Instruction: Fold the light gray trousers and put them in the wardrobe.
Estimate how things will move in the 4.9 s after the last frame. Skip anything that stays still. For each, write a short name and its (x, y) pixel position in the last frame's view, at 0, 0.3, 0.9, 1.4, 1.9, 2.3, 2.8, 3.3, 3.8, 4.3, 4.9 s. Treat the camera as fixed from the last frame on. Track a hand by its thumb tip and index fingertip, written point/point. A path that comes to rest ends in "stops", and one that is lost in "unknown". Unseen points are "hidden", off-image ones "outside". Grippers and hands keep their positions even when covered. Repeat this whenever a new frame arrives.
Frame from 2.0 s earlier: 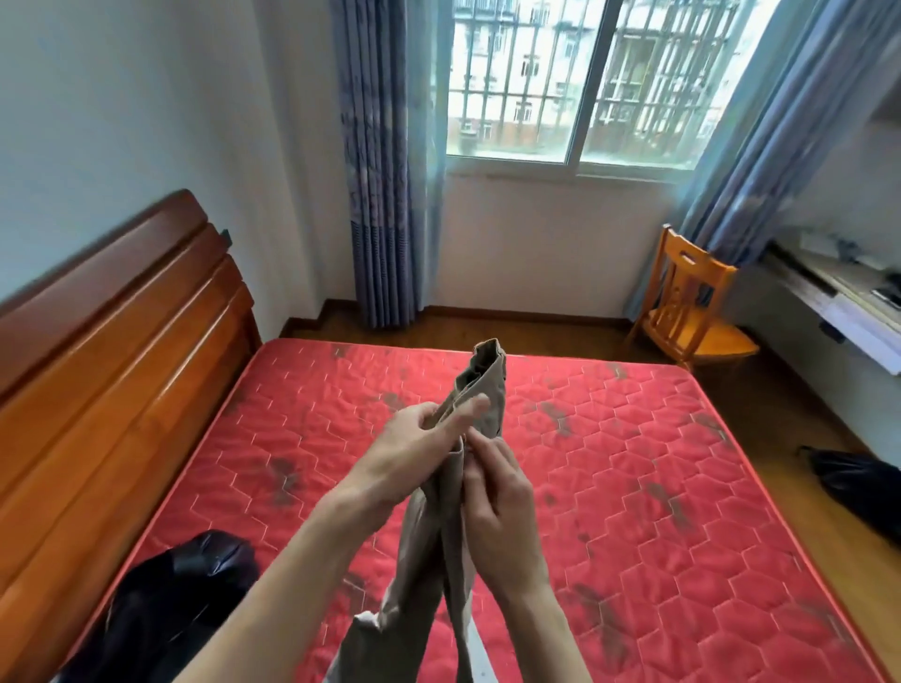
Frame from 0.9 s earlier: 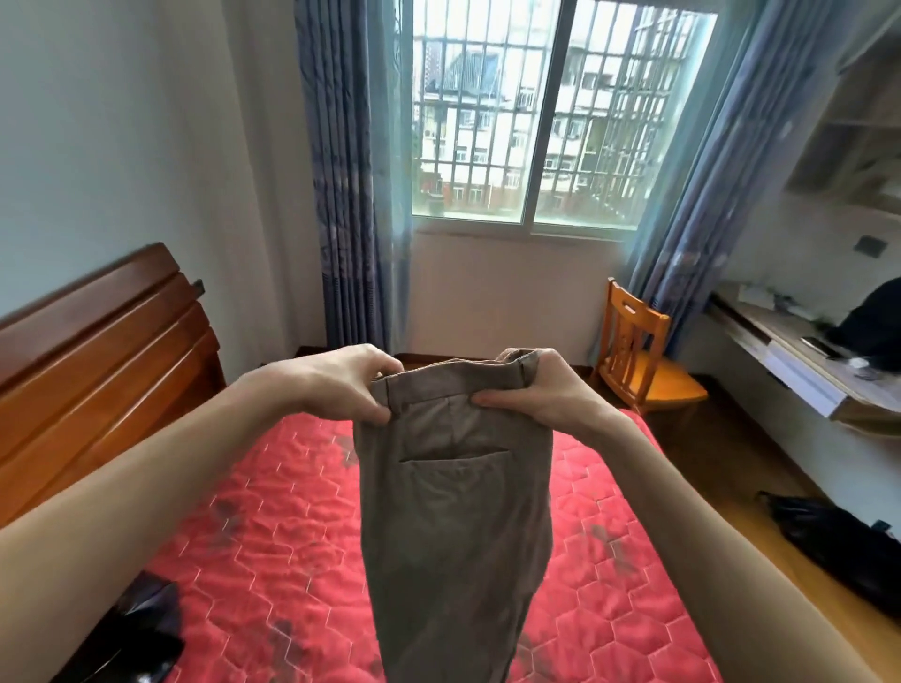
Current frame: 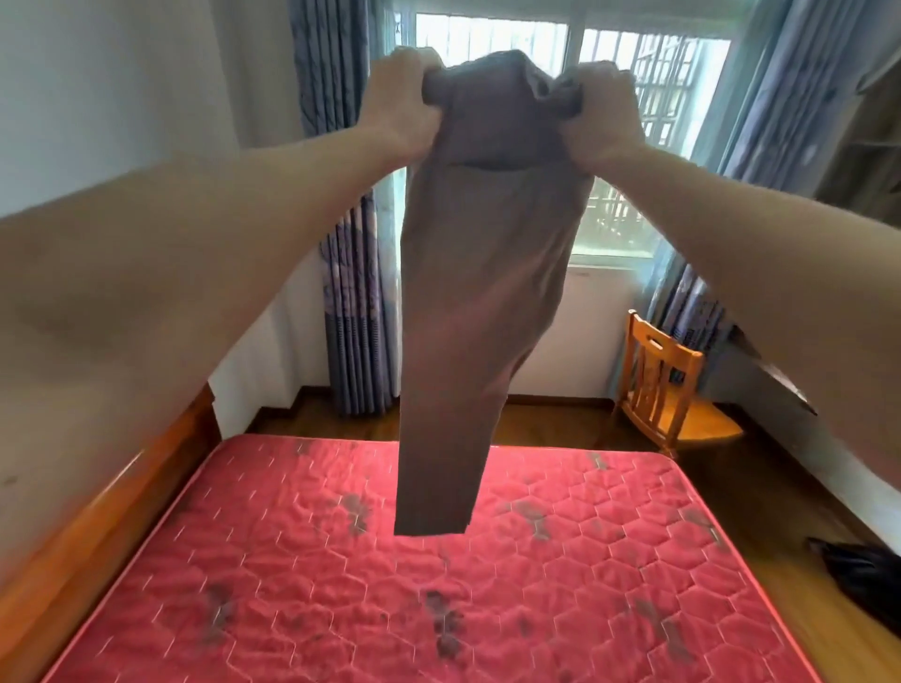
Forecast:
light gray trousers: (472, 289) (488, 336) (462, 666) outside outside outside outside outside outside outside outside
left hand: (415, 112)/(433, 107) (434, 258)/(432, 244) outside outside outside outside outside outside outside outside outside
right hand: (570, 108)/(554, 112) (578, 259)/(557, 268) outside outside outside outside outside outside outside outside outside

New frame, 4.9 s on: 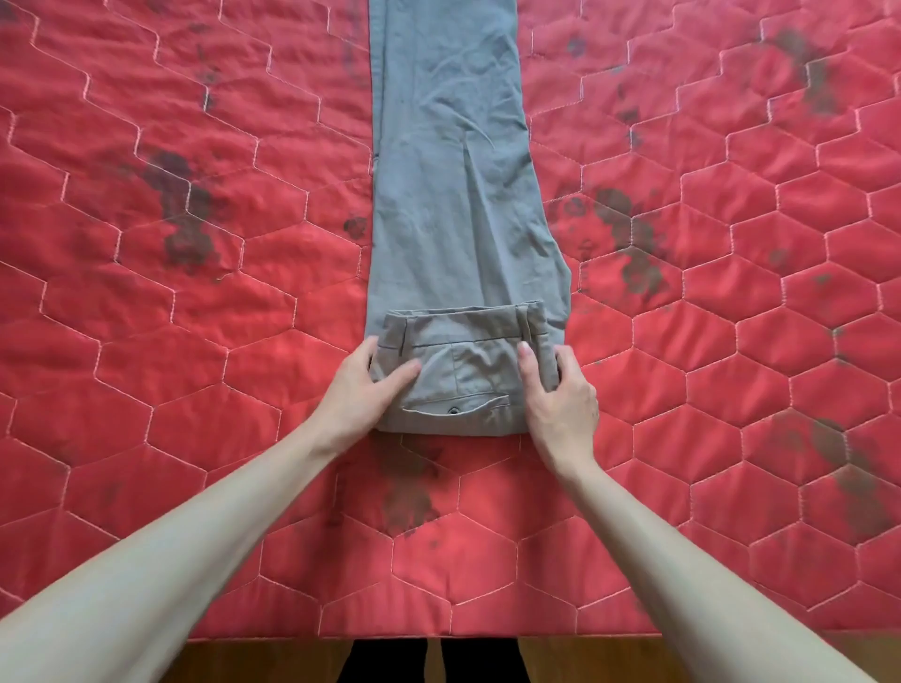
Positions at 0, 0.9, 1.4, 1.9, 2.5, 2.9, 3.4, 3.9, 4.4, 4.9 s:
light gray trousers: (462, 268) (460, 240) (460, 240) (460, 240) (460, 231) (457, 188) (452, 160) (454, 146) (454, 134) (451, 142)
left hand: (420, 360)/(414, 353) (469, 400)/(467, 342) (418, 386)/(439, 333) (347, 364)/(410, 329) (360, 417)/(410, 330) (384, 349)/(412, 309) (384, 236)/(372, 249) (381, 212)/(345, 195) (437, 298)/(439, 212) (387, 294)/(405, 246)
right hand: (528, 347)/(536, 378) (513, 336)/(537, 298) (488, 384)/(490, 318) (573, 370)/(521, 333) (547, 343)/(520, 332) (548, 295)/(548, 314) (539, 243)/(547, 260) (569, 221)/(578, 215) (480, 271)/(507, 190) (531, 266)/(511, 231)

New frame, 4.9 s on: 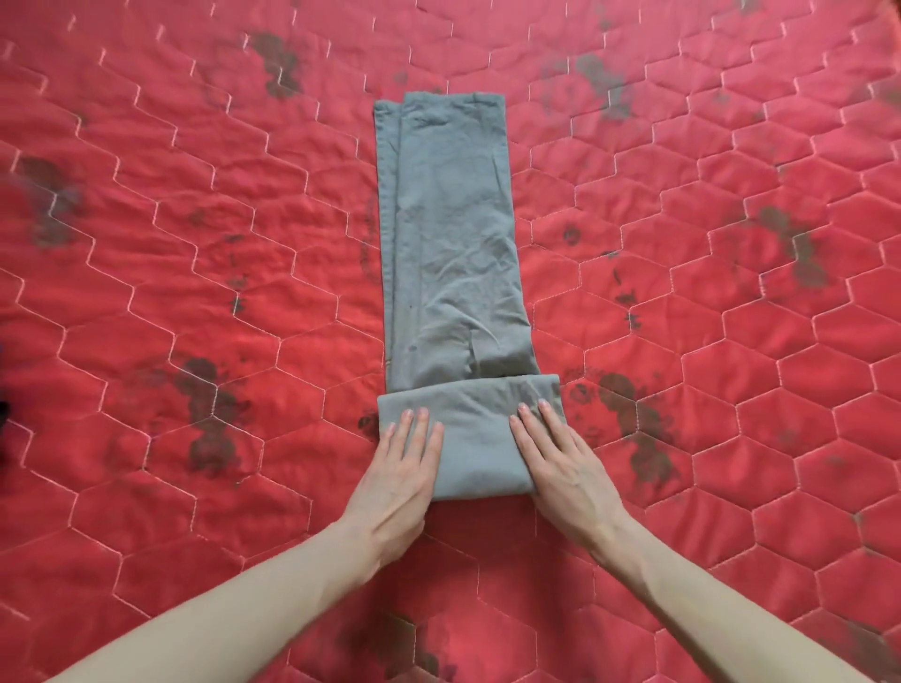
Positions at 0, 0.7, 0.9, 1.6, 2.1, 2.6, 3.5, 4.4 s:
light gray trousers: (459, 345) (458, 396) (453, 391) stops
left hand: (400, 504)/(417, 442) (378, 452)/(392, 455) (392, 437)/(379, 425) (381, 418)/(376, 424) (414, 515)/(427, 412) (418, 473)/(437, 417) (400, 397)/(377, 378) (416, 484)/(427, 403)
right hand: (540, 468)/(519, 424) (546, 431)/(558, 411) (541, 401)/(552, 386) (530, 394)/(546, 362) (501, 499)/(508, 403) (532, 485)/(516, 428) (526, 387)/(535, 381) (502, 474)/(501, 400)

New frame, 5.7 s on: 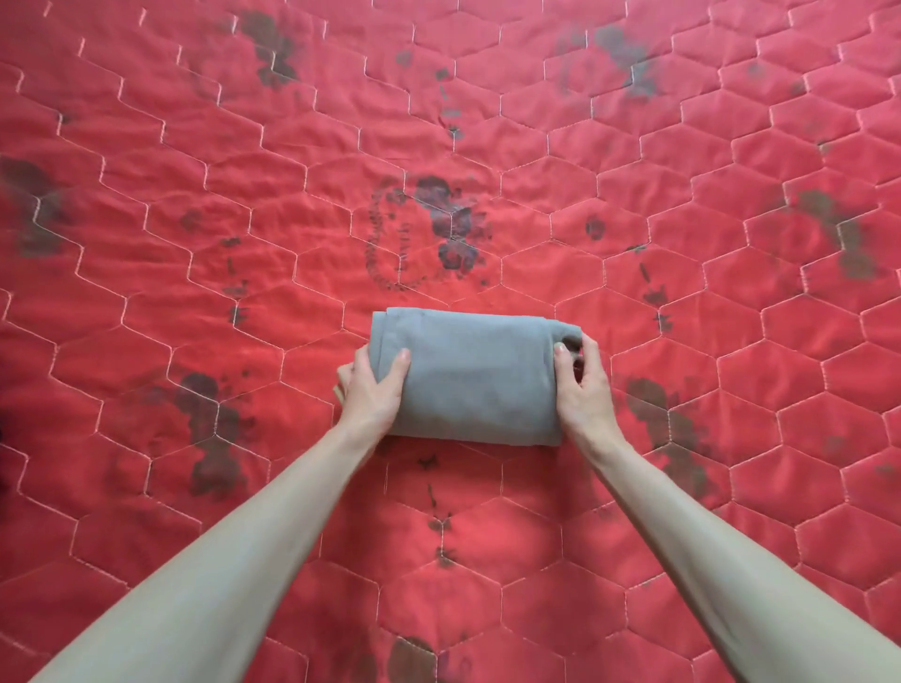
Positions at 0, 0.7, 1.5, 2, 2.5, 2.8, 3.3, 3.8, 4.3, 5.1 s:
light gray trousers: (472, 376) (472, 372) (523, 374) hidden hidden hidden hidden hidden hidden hidden
left hand: (403, 353)/(382, 352) (425, 321)/(412, 356) (368, 305)/(379, 331) unknown
right hand: (560, 350)/(557, 341) (540, 326)/(569, 330) (679, 315)/(739, 246) unknown

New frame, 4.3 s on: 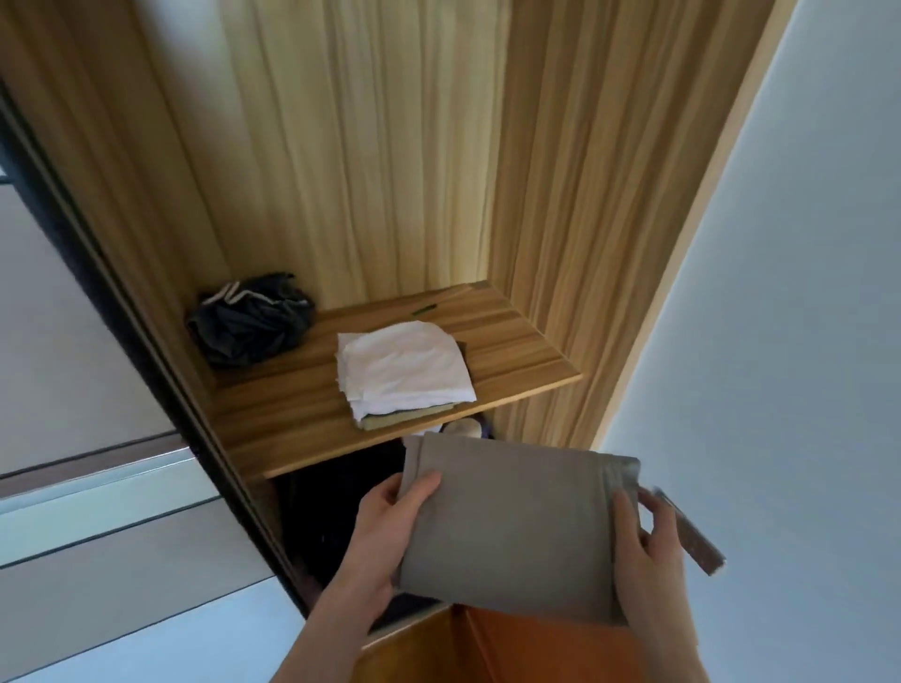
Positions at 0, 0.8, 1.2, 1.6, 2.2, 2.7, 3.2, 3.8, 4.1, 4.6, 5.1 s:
light gray trousers: (514, 525) (407, 364) (388, 329) (391, 337) (394, 358) stops
sliding wardrobe door: (99, 472) (99, 472) (99, 472) (99, 472) (99, 472) (99, 472) (99, 472) outside outside outside (20, 343)
left hand: (440, 468)/(437, 471) (343, 353)/(338, 357) (329, 329)/(314, 328) (340, 340)/(327, 336) (368, 351)/(357, 342) (364, 359)/(351, 347) (264, 382)/(268, 359) outside outside (75, 367)/outside (142, 369)/(102, 305)
right hand: (627, 487)/(629, 477) (477, 326)/(490, 326) (443, 304)/(463, 294) (434, 315)/(452, 307) (412, 343)/(422, 326) (408, 346)/(423, 331) (303, 350)/(320, 324) outside outside (93, 343)/(71, 273) (173, 338)/(167, 272)

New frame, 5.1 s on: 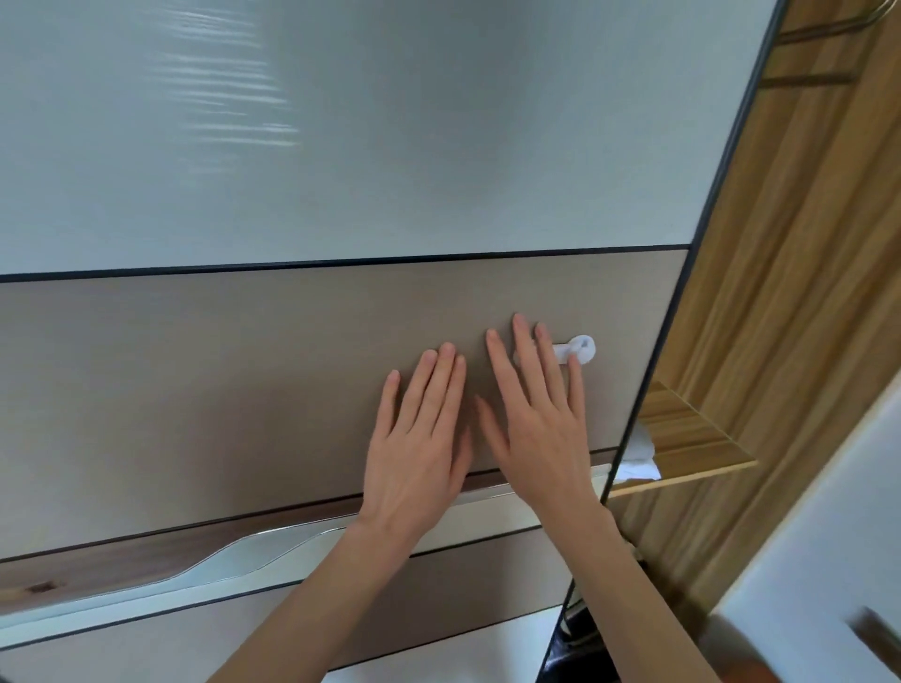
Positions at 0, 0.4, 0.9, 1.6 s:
sliding wardrobe door: (331, 380) (377, 376) (469, 366) (561, 359)
left hand: (459, 418)/(449, 359) (441, 407)/(429, 346) (531, 396)/(532, 340) (620, 387)/(624, 333)
right hand: (486, 392)/(503, 334) (520, 380)/(547, 327) (575, 371)/(600, 322) (660, 367)/(684, 315)

